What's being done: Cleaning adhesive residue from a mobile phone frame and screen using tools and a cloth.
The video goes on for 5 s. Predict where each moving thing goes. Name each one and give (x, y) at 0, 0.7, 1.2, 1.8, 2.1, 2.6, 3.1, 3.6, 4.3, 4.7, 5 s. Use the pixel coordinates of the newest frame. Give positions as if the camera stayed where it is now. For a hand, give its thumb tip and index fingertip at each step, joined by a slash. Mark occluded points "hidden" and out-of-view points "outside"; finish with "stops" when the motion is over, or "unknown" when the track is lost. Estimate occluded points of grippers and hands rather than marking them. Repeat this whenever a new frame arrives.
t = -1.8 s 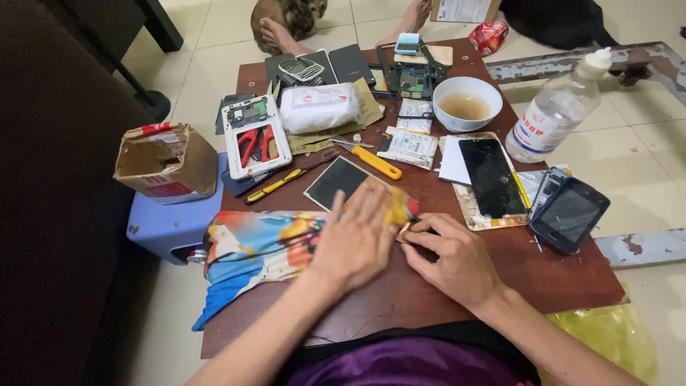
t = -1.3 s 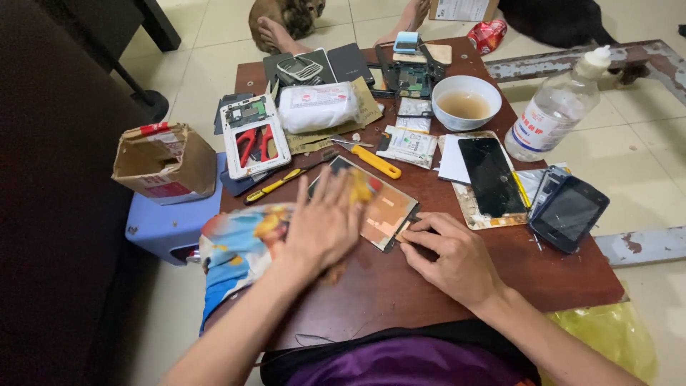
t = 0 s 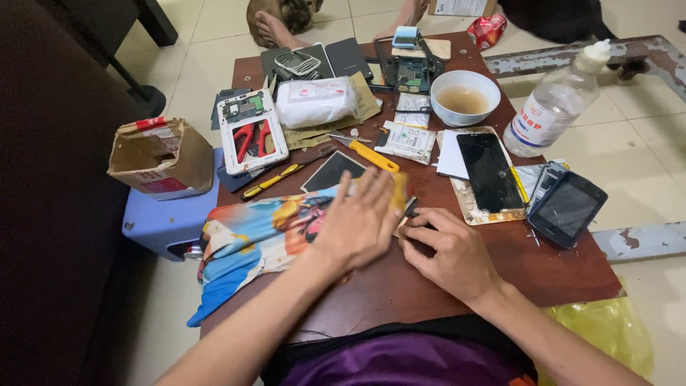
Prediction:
colorful cartoon-print cloth: (277, 234) (275, 229) (274, 244) (266, 235) (284, 237) (285, 228) (278, 224) (263, 215) (268, 233) (269, 222) (276, 225)
phone screen panel with copper and black backing: (341, 180) (363, 191) (360, 189) (368, 194) (359, 183) (354, 176) (356, 175) (370, 200) (370, 202) (377, 204) (381, 200)
left hand: (399, 212)/(393, 182) (387, 207)/(369, 173) (378, 240)/(367, 199) (356, 213)/(350, 181) (397, 232)/(392, 199) (393, 223)/(390, 189) (376, 204)/(371, 175) (354, 180)/(335, 156) (358, 208)/(343, 177) (365, 192)/(351, 163) (376, 208)/(360, 176)

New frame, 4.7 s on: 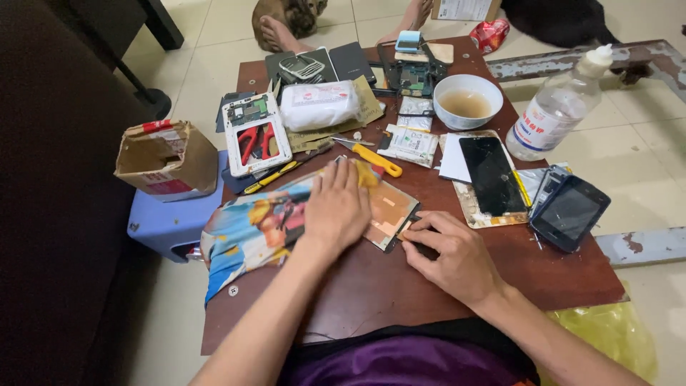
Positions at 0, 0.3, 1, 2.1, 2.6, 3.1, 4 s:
phone screen panel with copper and black backing: (377, 206) (381, 202) (382, 206) (389, 208) (392, 210) (389, 209) (346, 172)
left hand: (366, 194)/(352, 165) (376, 210)/(360, 178) (368, 194)/(353, 166) (373, 188)/(359, 165) (375, 184)/(359, 164) (368, 182)/(354, 162) (391, 204)/(383, 179)

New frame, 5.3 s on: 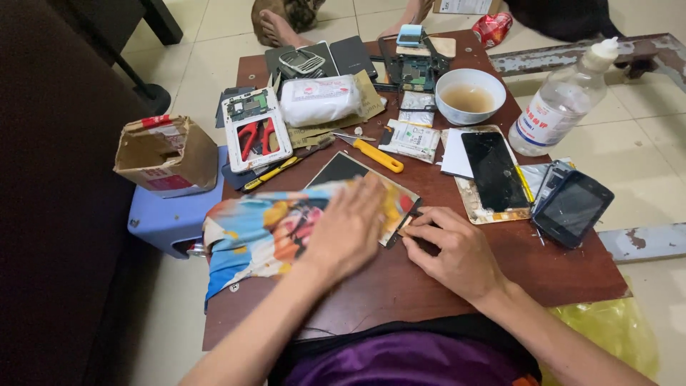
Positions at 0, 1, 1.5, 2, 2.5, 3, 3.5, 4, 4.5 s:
colorful cartoon-print cloth: (279, 231) (287, 222) (289, 230) (275, 244) (239, 235) (265, 231) (262, 229) (251, 230) (237, 237)
phone screen panel with copper and black backing: (354, 177) (353, 173) (360, 179) (362, 186) (369, 202) (376, 193) (375, 196) (371, 196) (374, 202)
left hand: (381, 217)/(385, 187) (393, 222)/(393, 191) (389, 231)/(389, 198) (381, 235)/(379, 200) (302, 184)/(285, 151) (387, 224)/(378, 220) (377, 214)/(368, 214) (330, 181)/(333, 188) (298, 179)/(298, 175)
right hand: (404, 235)/(405, 232) (405, 235)/(407, 229) (405, 234)/(407, 230) (404, 236)/(405, 230) (411, 231)/(412, 228) (399, 242)/(403, 218) (399, 241)/(397, 221) (401, 238)/(395, 217) (402, 233)/(413, 217)

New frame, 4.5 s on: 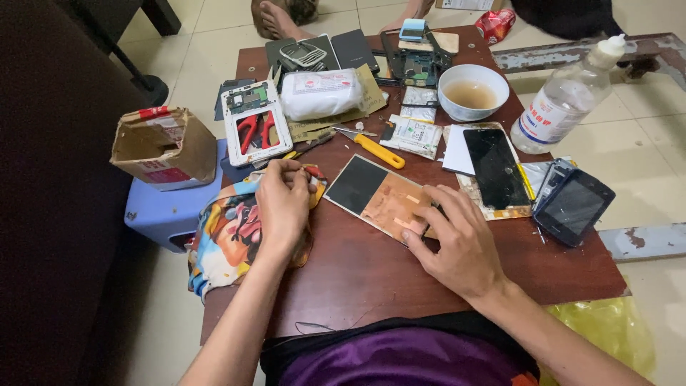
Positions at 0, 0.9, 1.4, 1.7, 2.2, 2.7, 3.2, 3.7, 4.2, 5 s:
colorful cartoon-print cloth: (241, 231) (242, 237) (259, 248) (241, 228) stops
phone screen panel with copper and black backing: (377, 197) (381, 195) (384, 193) (388, 198) (396, 205) (378, 197) stops
yellow-handled knife: (373, 148) (373, 148) (373, 148) (373, 148) (358, 140) (318, 175) (274, 170) (290, 207) (315, 203) (307, 262)
metal tweezers: (358, 132) (358, 132) (358, 132) (358, 132) (358, 131) (327, 159) (286, 145) (309, 146) (331, 144) (331, 144)
left hand: (301, 173)/(300, 169) (327, 186)/(324, 180) (353, 197)/(353, 189) (363, 183)/(361, 170) (387, 167)/(368, 148) (318, 192)/(307, 189) (275, 182)/(269, 170) (283, 165)/(297, 173) (323, 198)/(327, 177) (351, 226)/(337, 238)
right hand: (405, 229)/(416, 213) (395, 241)/(404, 214) (403, 235)/(407, 213) (408, 224)/(416, 201) (406, 228)/(417, 201) (399, 237)/(416, 200) (396, 238)/(419, 195) stops

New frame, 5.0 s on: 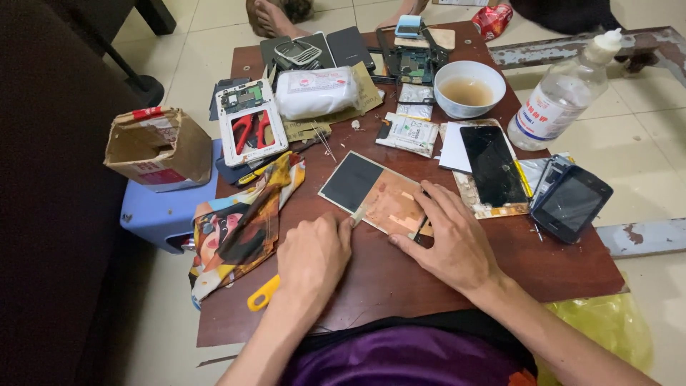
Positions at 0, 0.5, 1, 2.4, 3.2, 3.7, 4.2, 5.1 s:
yellow-handled knife: (302, 263) (307, 260) (306, 260) (316, 252) (322, 248) (324, 240) (328, 230) (330, 223)
left hand: (347, 225)/(334, 237) (351, 220)/(335, 236) (350, 220)/(334, 236) (365, 215)/(348, 231) (364, 211)/(350, 222) (369, 205)/(349, 217) (374, 194)/(355, 207) (374, 191)/(356, 205)

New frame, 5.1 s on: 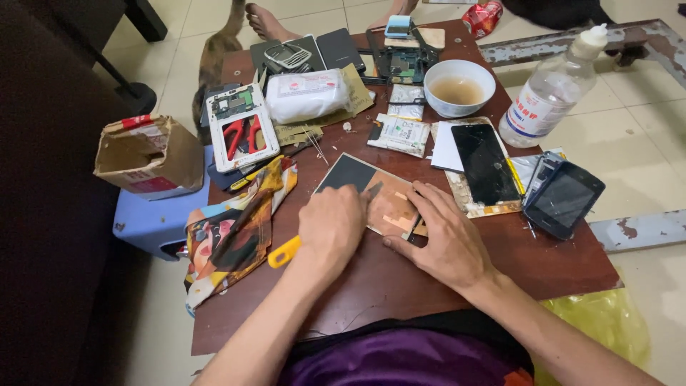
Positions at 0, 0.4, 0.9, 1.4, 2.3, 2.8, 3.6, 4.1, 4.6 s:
colorful cartoon-print cloth: (234, 233) (234, 233) (234, 233) (234, 233) (234, 233) (234, 233) (200, 243) stops
yellow-handled knife: (322, 227) (321, 222) (318, 224) (301, 191) (289, 184) (276, 219) stops
left hand: (366, 195)/(348, 209) (359, 188)/(342, 203) (358, 190)/(338, 202) (317, 182)/(307, 189) (300, 191)/(297, 176) (336, 204)/(315, 197) (259, 187)/(252, 182) (259, 183)/(259, 184) (267, 184)/(271, 184)
right hand: (385, 240)/(408, 193) (385, 239)/(408, 191) (385, 240)/(408, 193) (394, 233)/(405, 202) (438, 199)/(440, 222) (406, 228)/(419, 237) (421, 214)/(418, 205) (436, 177)/(428, 169) (420, 187)/(415, 174)

